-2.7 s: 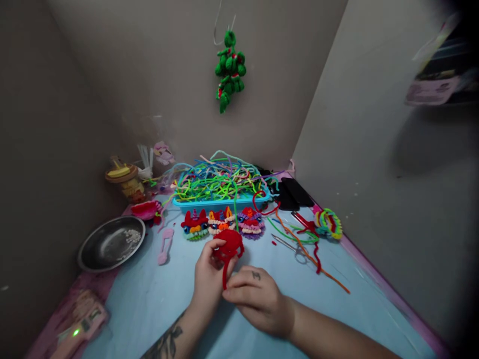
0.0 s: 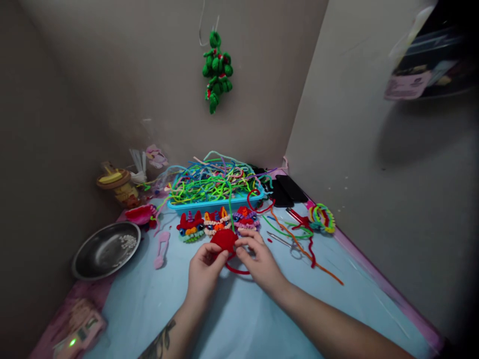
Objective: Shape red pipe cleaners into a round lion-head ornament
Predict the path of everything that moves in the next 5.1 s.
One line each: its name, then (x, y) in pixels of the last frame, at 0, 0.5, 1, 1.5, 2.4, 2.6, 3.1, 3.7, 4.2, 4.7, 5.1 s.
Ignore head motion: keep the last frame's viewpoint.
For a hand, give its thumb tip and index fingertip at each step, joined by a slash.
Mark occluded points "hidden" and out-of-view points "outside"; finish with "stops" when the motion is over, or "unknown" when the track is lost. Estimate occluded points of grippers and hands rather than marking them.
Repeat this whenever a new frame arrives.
round red pipe-cleaner ornament: (225, 242) (219, 241) (226, 238) (230, 246) (227, 246) (228, 246) (232, 245) (234, 239) (232, 244) (237, 239) (228, 248)
left hand: (228, 252)/(220, 252) (223, 250)/(215, 251) (222, 249)/(219, 245) (223, 249)/(226, 238) (231, 257)/(227, 242) (230, 257)/(228, 242) (235, 258)/(234, 244) (216, 246)/(216, 240) (217, 247)/(215, 241) (224, 251)/(213, 234) (233, 264)/(224, 235)
right hand: (237, 250)/(236, 250) (235, 265)/(232, 267) (246, 242)/(246, 234) (236, 256)/(238, 260) (230, 262)/(233, 259) (230, 259)/(233, 256) (241, 245)/(243, 258) (247, 242)/(243, 246) (243, 246)/(239, 254) (245, 245)/(244, 248) (236, 254)/(234, 259)

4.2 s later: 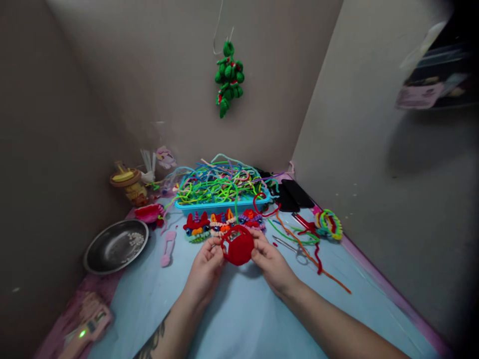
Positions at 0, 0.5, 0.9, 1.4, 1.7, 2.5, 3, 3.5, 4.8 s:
round red pipe-cleaner ornament: (238, 245) (243, 240) (235, 249) (232, 250) (238, 258) (242, 249) (246, 240) (240, 247) (238, 260)
left hand: (224, 248)/(222, 242) (231, 251)/(220, 235) (239, 265)/(231, 236) (234, 264)/(228, 237) (241, 272)/(239, 244) (239, 258)/(236, 241) (231, 252)/(223, 234) (230, 250)/(219, 231) (233, 263)/(239, 251)
right hand: (250, 248)/(245, 255) (251, 247)/(250, 250) (242, 255)/(239, 260) (249, 254)/(246, 254) (248, 255)/(244, 250) (250, 243)/(251, 254) (256, 239)/(254, 247) (250, 245)/(249, 251) (245, 260)/(237, 262)

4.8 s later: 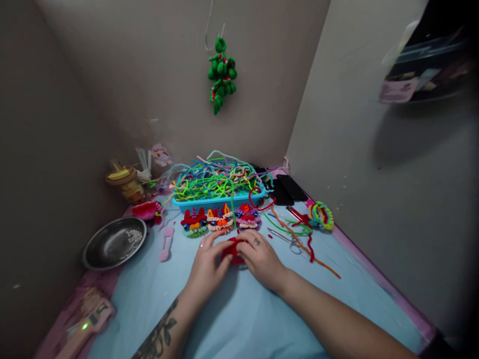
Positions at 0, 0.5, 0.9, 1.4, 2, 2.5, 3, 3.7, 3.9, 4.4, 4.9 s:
round red pipe-cleaner ornament: (234, 251) (231, 254) (231, 251) (230, 252) (224, 241) (228, 244) (224, 245) (230, 246) (230, 242) (229, 242) (234, 247)
left hand: (229, 254)/(235, 243) (227, 247)/(229, 240) (232, 250)/(231, 247) (233, 252)/(233, 250) (227, 245)/(221, 238) (227, 246)/(223, 240) (230, 248)/(224, 242) stops
right hand: (241, 251)/(233, 253) (240, 253)/(232, 255) (237, 256)/(232, 256) (238, 257)/(234, 260) (247, 245)/(242, 238) (248, 242)/(240, 242) (251, 242)/(242, 242) (240, 245)/(241, 239) (237, 248)/(239, 234) (238, 253)/(235, 236) (243, 245)/(241, 240)

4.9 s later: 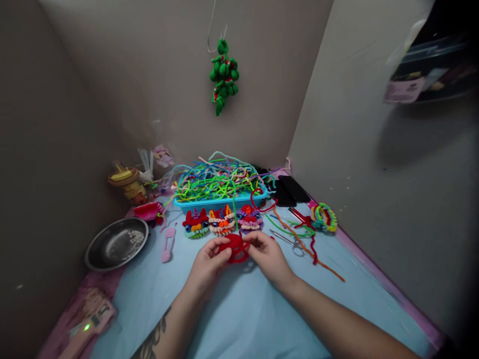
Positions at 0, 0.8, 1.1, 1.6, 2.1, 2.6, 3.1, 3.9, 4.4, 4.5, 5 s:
round red pipe-cleaner ornament: (236, 248) (231, 251) (231, 248) (226, 241) (230, 243) (231, 243) (230, 242) (233, 243) stops
left hand: (232, 249)/(229, 243) (236, 259)/(228, 241) (235, 256)/(227, 240) (231, 251)/(221, 237) (235, 253)/(226, 239) (237, 255)/(227, 243) (237, 252)/(226, 243) (235, 251)/(226, 243) (235, 251)/(226, 242) (235, 251)/(228, 242) (232, 247)/(230, 245)
right hand: (245, 246)/(243, 241) (247, 250)/(237, 241) (249, 251)/(241, 240) (242, 263)/(236, 269) (244, 251)/(240, 250) (244, 245)/(243, 247) (244, 245)/(241, 245) (241, 245)/(242, 251) (254, 238)/(252, 241) (255, 236)/(253, 234) (243, 244)/(243, 246)

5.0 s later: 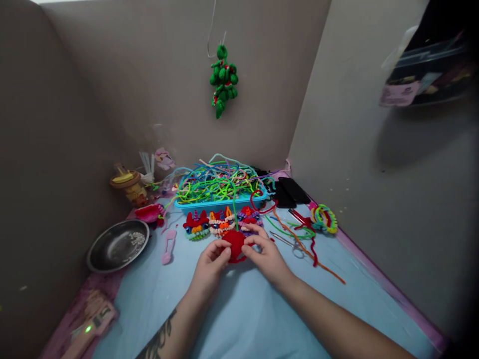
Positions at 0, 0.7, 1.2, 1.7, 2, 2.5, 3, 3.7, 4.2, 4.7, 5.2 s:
round red pipe-cleaner ornament: (235, 245) (235, 247) (234, 248) (232, 249) (229, 247) (236, 237) (237, 236) (230, 244) (229, 243) (237, 236) (233, 237)
left hand: (231, 250)/(229, 247) (231, 249)/(231, 241) (231, 250)/(231, 241) (237, 255)/(225, 230) (230, 250)/(223, 230) (225, 244)/(218, 235) (231, 250)/(220, 230) (235, 255)/(234, 241) (235, 255)/(232, 244) (226, 246)/(220, 238) (235, 251)/(233, 255)
right hand: (242, 246)/(243, 249) (240, 250)/(241, 249) (241, 246)/(241, 249) (241, 246)/(244, 255) (244, 245)/(240, 246) (248, 241)/(247, 245) (245, 252)/(241, 251) (245, 252)/(243, 252) (239, 250)/(239, 253) (247, 237)/(248, 247) (244, 241)/(242, 250)

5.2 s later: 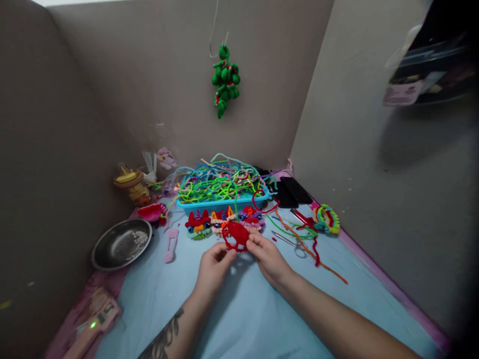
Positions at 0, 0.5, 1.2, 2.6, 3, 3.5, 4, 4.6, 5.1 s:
round red pipe-cleaner ornament: (236, 235) (236, 234) (238, 238) (233, 244) (230, 244) (230, 245) (229, 244) (231, 245) (231, 249)
left hand: (237, 250)/(236, 253) (233, 247)/(230, 241) (227, 245)/(219, 229) (241, 260)/(237, 242) (239, 255)/(233, 240) (235, 250)/(230, 237) (234, 251)/(229, 235) (234, 250)/(235, 239) (236, 255)/(234, 240)
right hand: (246, 240)/(245, 248) (247, 239)/(243, 245) (252, 244)/(248, 248) (246, 251)/(244, 255) (244, 247)/(242, 248) (251, 245)/(243, 246) (249, 248)/(241, 246) (248, 246)/(244, 247) (241, 248)/(245, 243)

